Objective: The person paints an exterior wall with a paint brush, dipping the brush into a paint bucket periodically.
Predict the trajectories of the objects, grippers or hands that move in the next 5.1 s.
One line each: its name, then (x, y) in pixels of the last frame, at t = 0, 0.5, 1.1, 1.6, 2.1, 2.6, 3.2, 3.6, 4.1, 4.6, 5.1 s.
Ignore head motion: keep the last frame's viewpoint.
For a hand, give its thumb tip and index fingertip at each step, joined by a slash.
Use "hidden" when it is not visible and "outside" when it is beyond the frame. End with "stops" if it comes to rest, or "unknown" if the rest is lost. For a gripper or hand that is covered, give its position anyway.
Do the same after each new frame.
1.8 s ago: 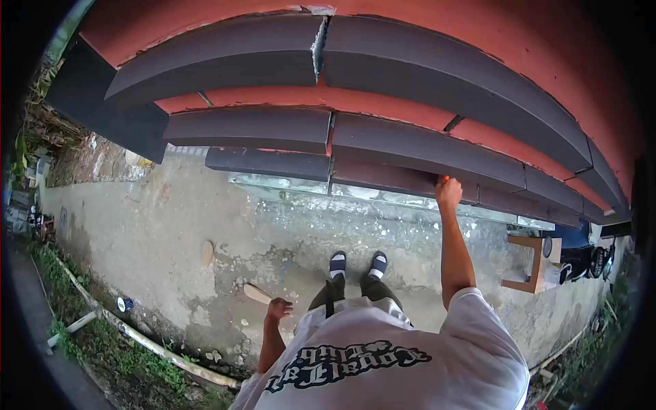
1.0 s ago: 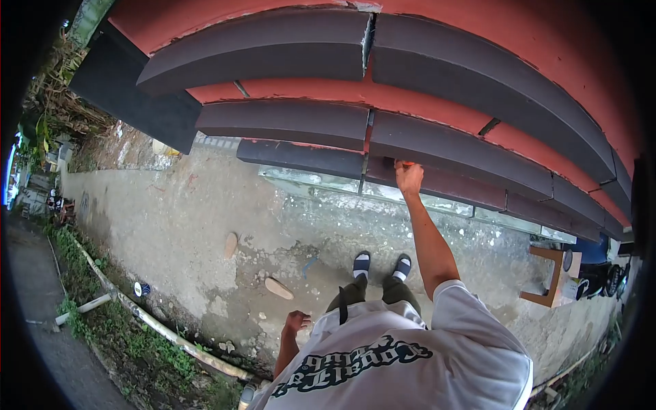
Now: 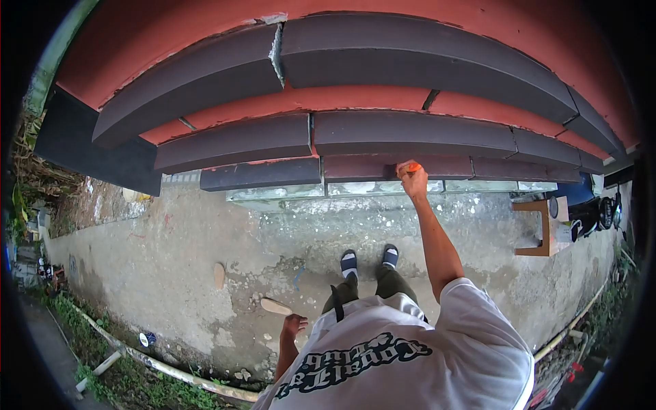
paint brush with orange handle: (406, 169) (477, 172) (521, 266) (544, 297) (577, 293) (584, 273) (582, 234) (572, 230) (573, 231) (582, 241) (593, 241)
left hand: (300, 316)/(304, 317) (311, 310)/(312, 310) (392, 289)/(392, 289) (479, 246)/(477, 245) (539, 241)/(537, 241) (543, 243)/(541, 243) (550, 269)/(549, 271) (545, 285)/(542, 281) (544, 275)/(542, 272) (552, 247)/(550, 246) (548, 247)/(547, 247)
right hand: (401, 167)/(401, 169) (473, 168)/(474, 169) (526, 265)/(522, 264) (547, 302)/(544, 298) (579, 296)/(577, 294) (587, 274)/(585, 273) (582, 232)/(581, 232) (572, 227)/(571, 227) (574, 230)/(573, 230) (585, 245)/(582, 243) (596, 246)/(593, 244)

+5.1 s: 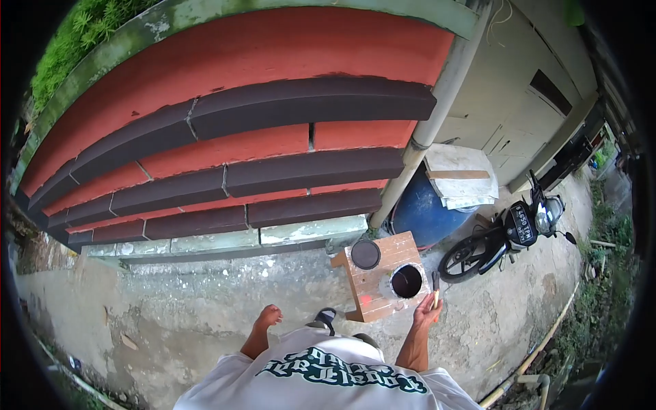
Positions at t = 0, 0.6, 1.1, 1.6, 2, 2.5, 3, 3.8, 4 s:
paint brush with orange handle: (436, 292) (401, 302) (247, 340) (155, 357) (131, 321) (107, 291) (113, 269) (126, 256) (125, 257)
left hand: (280, 312)/(280, 312) (267, 407)/(270, 407) outside outside outside (122, 370)/(123, 370) (122, 344)/(121, 343) (133, 359)/(133, 358) (136, 364)/(137, 362)
right hand: (442, 300)/(437, 296) (414, 309)/(406, 302) (258, 348)/(251, 333) (157, 364)/(158, 351) (130, 325)/(133, 316) (106, 293)/(110, 284) (113, 271)/(112, 267) (126, 257)/(124, 254) (125, 258)/(123, 256)

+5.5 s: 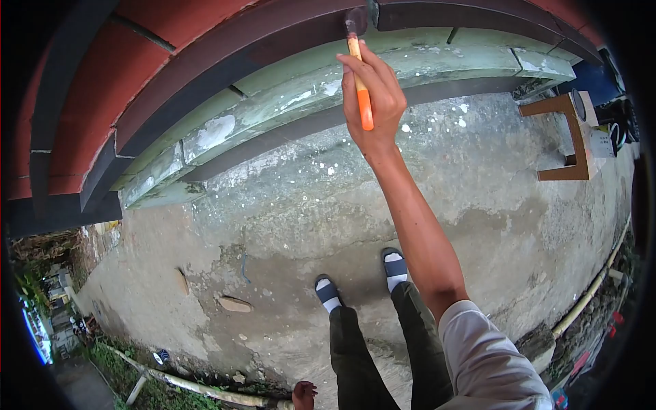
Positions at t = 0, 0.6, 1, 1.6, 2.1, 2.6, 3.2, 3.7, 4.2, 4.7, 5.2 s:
paint brush with orange handle: (359, 68) (325, 88) (388, 72) (338, 74) (255, 97) (187, 139) (180, 153) (155, 171) (167, 150) (164, 144) (132, 177)
left hand: (310, 385)/(312, 384) (300, 382)/(301, 377) (297, 379)/(297, 378) (277, 374)/(280, 373) (265, 375)/(267, 375) (263, 375)/(266, 375) (261, 376)/(263, 376) (258, 377)/(260, 377) (249, 377)/(252, 378) (232, 374)/(235, 374) (243, 374)/(245, 373)
right hand: (349, 71)/(344, 60) (322, 93)/(315, 81) (380, 75)/(379, 62) (329, 75)/(324, 62) (252, 98)/(242, 87) (186, 146)/(178, 139) (182, 159)/(172, 154) (154, 176)/(146, 173) (168, 154)/(160, 147) (166, 149)/(160, 142) (135, 184)/(128, 182)

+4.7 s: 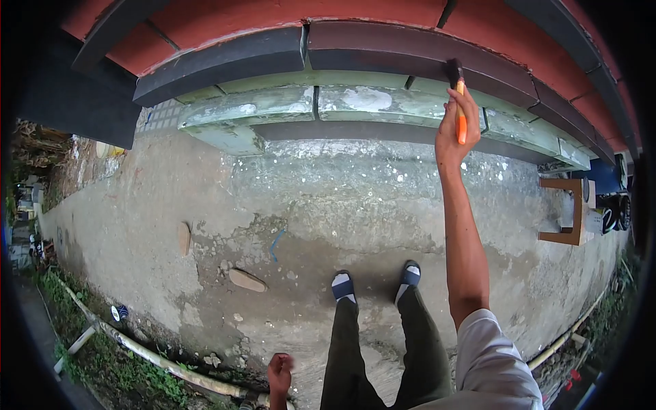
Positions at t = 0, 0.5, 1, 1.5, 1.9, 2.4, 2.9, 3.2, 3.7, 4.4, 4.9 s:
paint brush with orange handle: (459, 98) (380, 87) (430, 98) (439, 101) (336, 98) (309, 102) (330, 87) (354, 84) (312, 84) (374, 88) (316, 100)
left hand: (288, 358)/(289, 358) (311, 357)/(314, 356) (305, 353)/(307, 352) (271, 348)/(272, 348) (263, 349)/(265, 348) (260, 348)/(262, 348) (255, 347)/(257, 348) (253, 347)/(254, 347) (257, 348)/(259, 348) stops
right hand: (454, 101)/(451, 92) (376, 97)/(372, 88) (422, 103)/(420, 93) (432, 103)/(431, 95) (333, 104)/(326, 97) (307, 107)/(301, 100) (324, 92)/(318, 84) (349, 89)/(344, 81) (308, 92)/(302, 85) (368, 91)/(362, 84) (313, 109)/(307, 102)

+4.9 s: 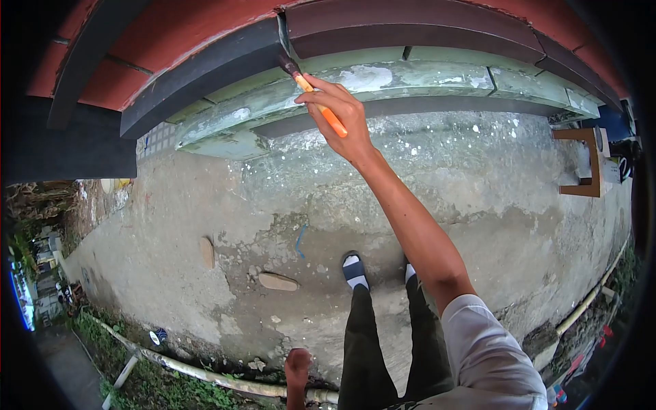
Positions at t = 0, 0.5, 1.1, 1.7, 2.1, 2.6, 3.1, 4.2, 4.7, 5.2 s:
paint brush with orange handle: (311, 94) (475, 77) (506, 78) (504, 80) (552, 89) (545, 94) (480, 75) (350, 87) (416, 78) (325, 70)
left hand: (303, 354)/(306, 353) (313, 351)/(315, 350) (342, 343)/(345, 342) (374, 325)/(376, 324) (376, 325)/(378, 325) (372, 328)/(374, 328) (355, 337)/(359, 337) (311, 353)/(315, 353) (296, 354)/(304, 355) (298, 355)/(304, 355)
right hand: (310, 105)/(302, 98) (469, 78)/(469, 70) (501, 79)/(500, 72) (505, 87)/(505, 82) (548, 88)/(548, 84) (541, 93)/(540, 89) (472, 76)/(471, 71) (343, 92)/(336, 86) (399, 81)/(393, 75) (321, 80)/(314, 76)

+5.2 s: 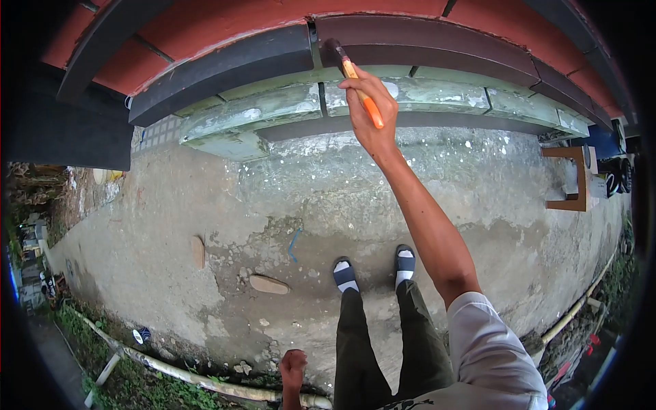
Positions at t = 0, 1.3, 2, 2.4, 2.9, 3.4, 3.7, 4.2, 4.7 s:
paint brush with orange handle: (356, 81) (440, 103) (515, 105) (437, 93) (370, 109) (532, 328) (563, 342) (600, 342) hidden
left hand: (297, 354)/(302, 354) (346, 339)/(347, 340) (373, 324)/(373, 327) (354, 337)/(355, 339) (302, 357)/(307, 356) (314, 329)/(316, 329) (419, 274)/(411, 287) (501, 301)/(491, 299) (528, 273)/(521, 274)
right hand: (350, 90)/(345, 85) (436, 112)/(437, 107) (510, 106)/(510, 102) (432, 97)/(429, 92) (367, 122)/(361, 114) (532, 329)/(529, 325) (563, 344)/(562, 340) (600, 346)/(600, 339) unknown

